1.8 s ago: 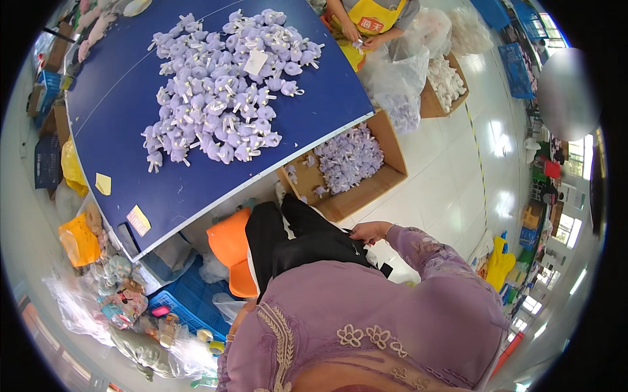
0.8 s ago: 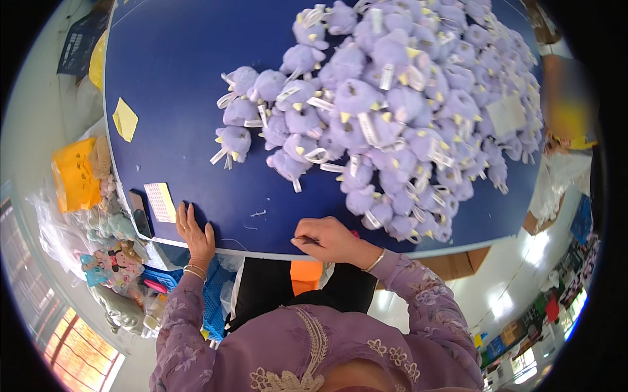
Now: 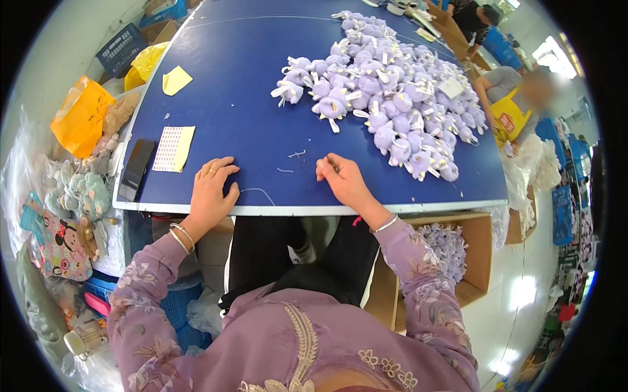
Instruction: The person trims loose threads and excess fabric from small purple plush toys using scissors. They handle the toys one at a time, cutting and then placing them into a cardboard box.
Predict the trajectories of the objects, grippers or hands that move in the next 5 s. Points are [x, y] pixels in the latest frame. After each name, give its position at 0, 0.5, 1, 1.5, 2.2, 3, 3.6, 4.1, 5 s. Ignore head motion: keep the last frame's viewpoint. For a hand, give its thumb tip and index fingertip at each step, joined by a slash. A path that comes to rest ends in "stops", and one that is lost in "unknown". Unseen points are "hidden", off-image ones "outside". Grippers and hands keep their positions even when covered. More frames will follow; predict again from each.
small purple plush toy: [329, 109] [330, 112] [304, 109] [303, 112] [297, 106] [296, 112] [301, 105] [298, 102] [308, 102]
black thread snips with red cord: [330, 165] [345, 106] [314, 105] [314, 110] [326, 109] [307, 111] [323, 117] [328, 111] [336, 102]
left hand: [232, 185]/[234, 170] [292, 122]/[290, 103] [300, 117]/[297, 105] [300, 118]/[298, 108] [289, 103]/[293, 107] [284, 103]/[287, 108] [285, 99]/[293, 107] [282, 97]/[289, 106] [298, 122]/[294, 117]
right hand: [320, 162]/[322, 174] [333, 110]/[345, 101] [306, 111]/[302, 107] [306, 113]/[310, 110] [309, 112]/[315, 109] [303, 113]/[311, 111] [309, 113]/[315, 110] [319, 107]/[317, 103] [322, 111]/[322, 99]

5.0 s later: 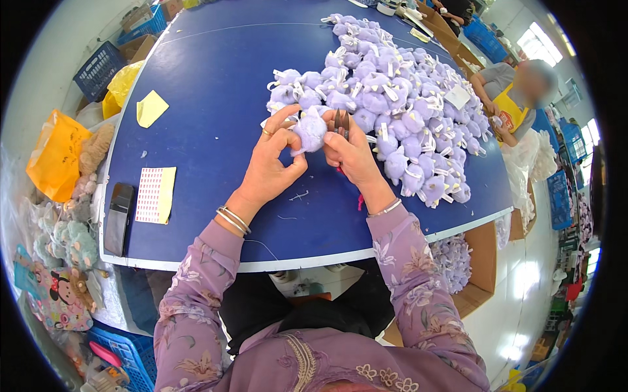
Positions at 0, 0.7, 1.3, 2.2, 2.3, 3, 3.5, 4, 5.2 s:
small purple plush toy: [310, 131] [306, 141] [310, 145] [302, 139] [302, 139] [305, 142] [302, 135] [305, 132] [295, 145]
black thread snips with red cord: [341, 125] [333, 130] [338, 125] [326, 135] [327, 134] [329, 132] [324, 133] [330, 132] [327, 136]
left hand: [298, 153]/[294, 148] [306, 151]/[296, 147] [302, 150]/[303, 124] [292, 133]/[299, 127] [292, 135]/[299, 125] [297, 132]/[305, 129] [296, 134]/[293, 128] [291, 131]/[289, 133] [305, 150]/[303, 130]
right hand: [325, 138]/[324, 122] [318, 131]/[318, 129] [322, 127]/[321, 132] [307, 148]/[309, 135] [311, 145]/[308, 137] [318, 130]/[317, 147] [311, 141]/[315, 137] [316, 139]/[324, 141] [312, 146]/[317, 151]

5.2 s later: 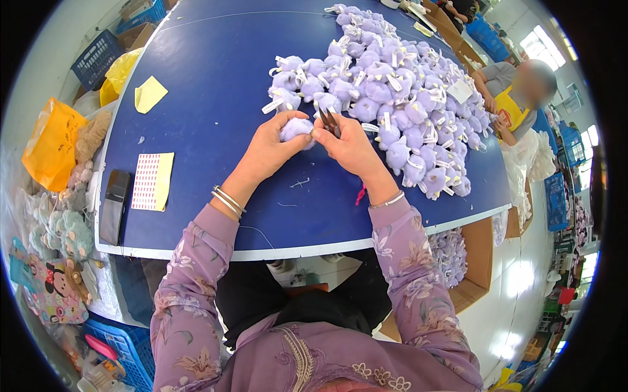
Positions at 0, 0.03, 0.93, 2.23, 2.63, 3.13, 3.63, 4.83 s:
black thread snips with red cord: [330, 123] [328, 125] [318, 135] [327, 125] [329, 123] [330, 120] [324, 121] [331, 121]
left hand: [307, 136]/[305, 116] [306, 137]/[304, 116] [301, 135]/[309, 111] [301, 137]/[307, 98] [302, 137]/[308, 98] [300, 139]/[308, 99] [302, 128]/[303, 106] [306, 133]/[310, 111]
right hand: [315, 133]/[319, 138] [314, 134]/[318, 138] [306, 142]/[310, 142] [308, 132]/[309, 132] [308, 132]/[310, 134] [311, 131]/[314, 132] [309, 135]/[312, 136] [314, 127]/[314, 134]

